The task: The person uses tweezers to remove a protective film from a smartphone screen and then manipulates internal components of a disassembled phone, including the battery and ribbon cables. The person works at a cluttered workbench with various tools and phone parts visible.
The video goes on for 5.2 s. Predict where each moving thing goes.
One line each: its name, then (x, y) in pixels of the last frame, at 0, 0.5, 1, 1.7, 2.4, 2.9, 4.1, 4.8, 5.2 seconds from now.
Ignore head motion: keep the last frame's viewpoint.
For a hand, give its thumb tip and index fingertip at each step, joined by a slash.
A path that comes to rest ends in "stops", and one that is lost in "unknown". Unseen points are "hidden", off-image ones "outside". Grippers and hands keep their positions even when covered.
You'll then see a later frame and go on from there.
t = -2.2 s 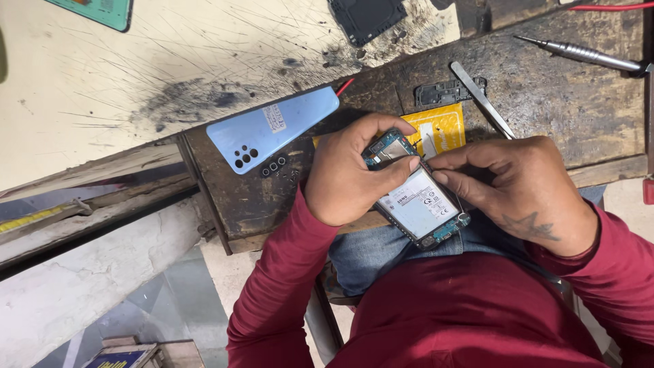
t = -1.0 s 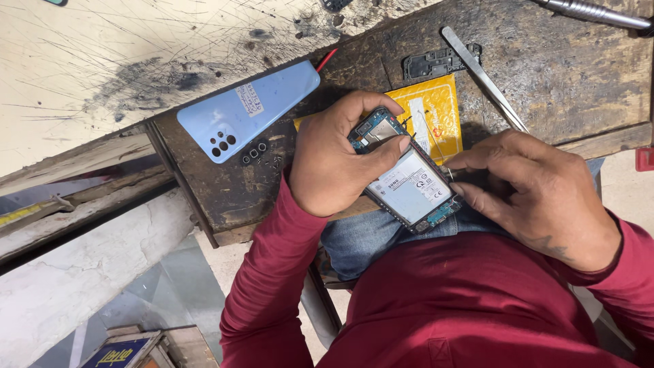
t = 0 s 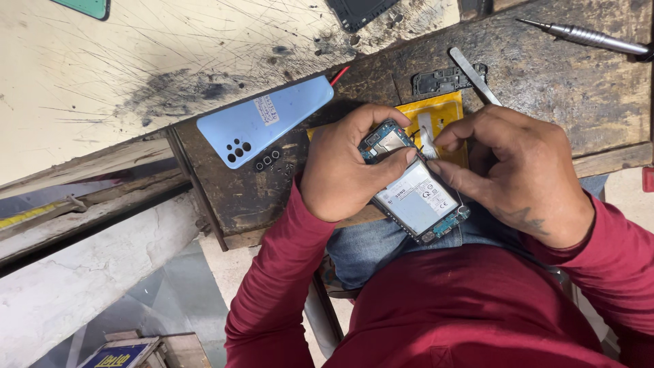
left hand: (412, 156)/(403, 122) (400, 158)/(402, 121) (404, 157)/(403, 120) (403, 158)/(402, 121) (404, 157)/(403, 121) (401, 159)/(399, 119) (397, 144)/(398, 110) (405, 158)/(404, 123) (407, 155)/(405, 117)
right hand: (438, 168)/(448, 140) (429, 158)/(432, 140) (426, 166)/(423, 146) (423, 165)/(418, 147) (426, 167)/(418, 149) (428, 163)/(417, 151) (429, 160)/(422, 150) (452, 172)/(434, 155) (451, 166)/(430, 149)

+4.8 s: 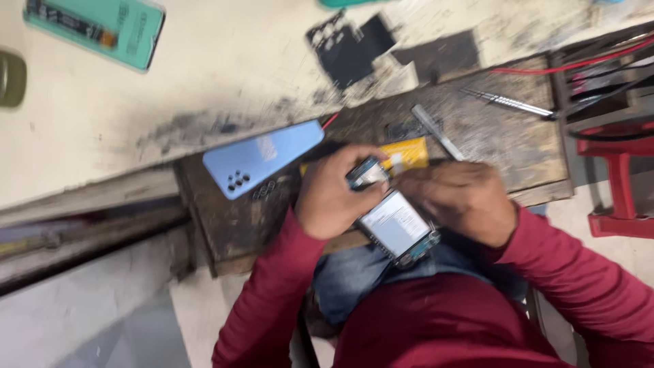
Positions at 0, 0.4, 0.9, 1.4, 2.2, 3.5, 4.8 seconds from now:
right hand: (419, 199)/(404, 185) (418, 195)/(400, 181) (418, 193)/(398, 179) (411, 192)/(400, 180) (403, 191)/(398, 180) (411, 189)/(398, 180) (419, 196)/(392, 181)

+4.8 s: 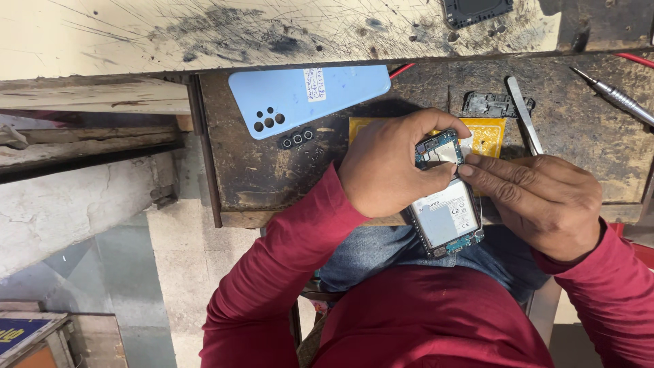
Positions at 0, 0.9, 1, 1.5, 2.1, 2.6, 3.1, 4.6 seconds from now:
left hand: (453, 169)/(460, 132) (449, 170)/(457, 134) (451, 173)/(459, 138) (455, 177)/(467, 142) (454, 181)/(459, 142) (455, 180)/(461, 143) (457, 182)/(461, 142) (463, 173)/(451, 146)
right hand: (488, 190)/(467, 168) (484, 196)/(464, 169) (493, 194)/(467, 172) (491, 209)/(504, 176) (483, 211)/(497, 180) (478, 209)/(495, 193) (476, 210)/(491, 194) (492, 240)/(485, 216)

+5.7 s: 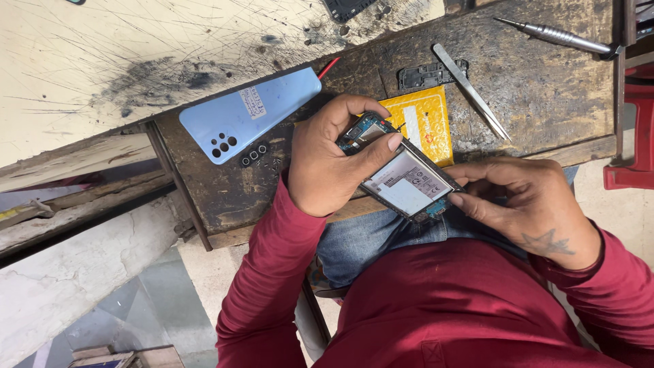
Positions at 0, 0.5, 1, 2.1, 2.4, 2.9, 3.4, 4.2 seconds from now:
right hand: (459, 199)/(449, 169) (459, 197)/(449, 169) (463, 199)/(452, 171) (464, 192)/(455, 166) (465, 194)/(454, 167) (469, 189)/(459, 169) (470, 193)/(462, 171) (474, 194)/(463, 172)

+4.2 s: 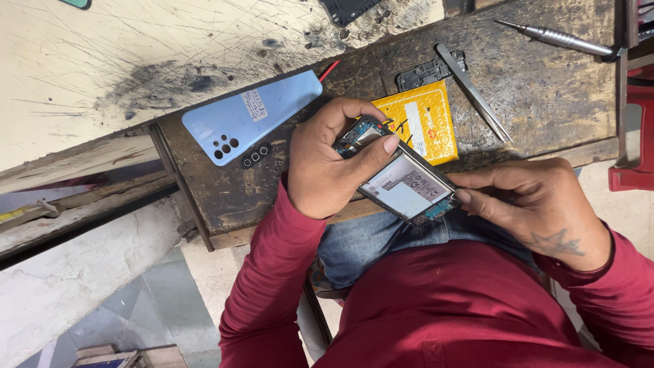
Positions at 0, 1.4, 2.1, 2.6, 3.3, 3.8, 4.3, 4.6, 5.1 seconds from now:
opened smartphone with exposed battery: (395, 172) (399, 178) (391, 180) (388, 180) stops
left hand: (395, 140)/(378, 120) (402, 148)/(387, 121) (396, 152)/(384, 122) (395, 152)/(381, 123) (391, 142)/(379, 126) (388, 142)/(380, 122) (387, 141)/(380, 122) (383, 147)/(379, 122) (387, 155)/(380, 124)
right hand: (467, 199)/(456, 177) (464, 212)/(455, 189) (444, 202)/(441, 180) (431, 192)/(431, 170) (417, 174)/(416, 155) (412, 165)/(412, 150) (409, 164)/(406, 145) (409, 164)/(406, 148) (412, 164)/(411, 149)

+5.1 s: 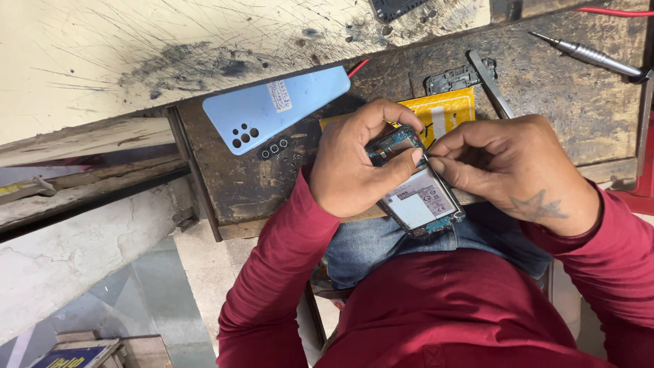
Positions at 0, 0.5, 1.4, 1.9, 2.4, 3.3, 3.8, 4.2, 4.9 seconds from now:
opened smartphone with exposed battery: (412, 183) (417, 181) (423, 175) (423, 174) (418, 177) (416, 178) (420, 178) (425, 182) (427, 192)
left hand: (417, 157)/(414, 125) (422, 156)/(419, 125) (426, 155)/(426, 128) (425, 153)/(426, 124) (424, 155)/(423, 126) (421, 159)/(423, 128) (424, 158)/(423, 128) (433, 187)/(434, 158) (433, 197)/(433, 173)
right hand: (440, 168)/(438, 153) (435, 162)/(438, 147) (443, 164)/(442, 146) (441, 161)/(442, 148) (438, 163)/(437, 148) (440, 163)/(436, 150) (443, 179)/(442, 155) (460, 204)/(464, 178) (461, 215)/(464, 185)

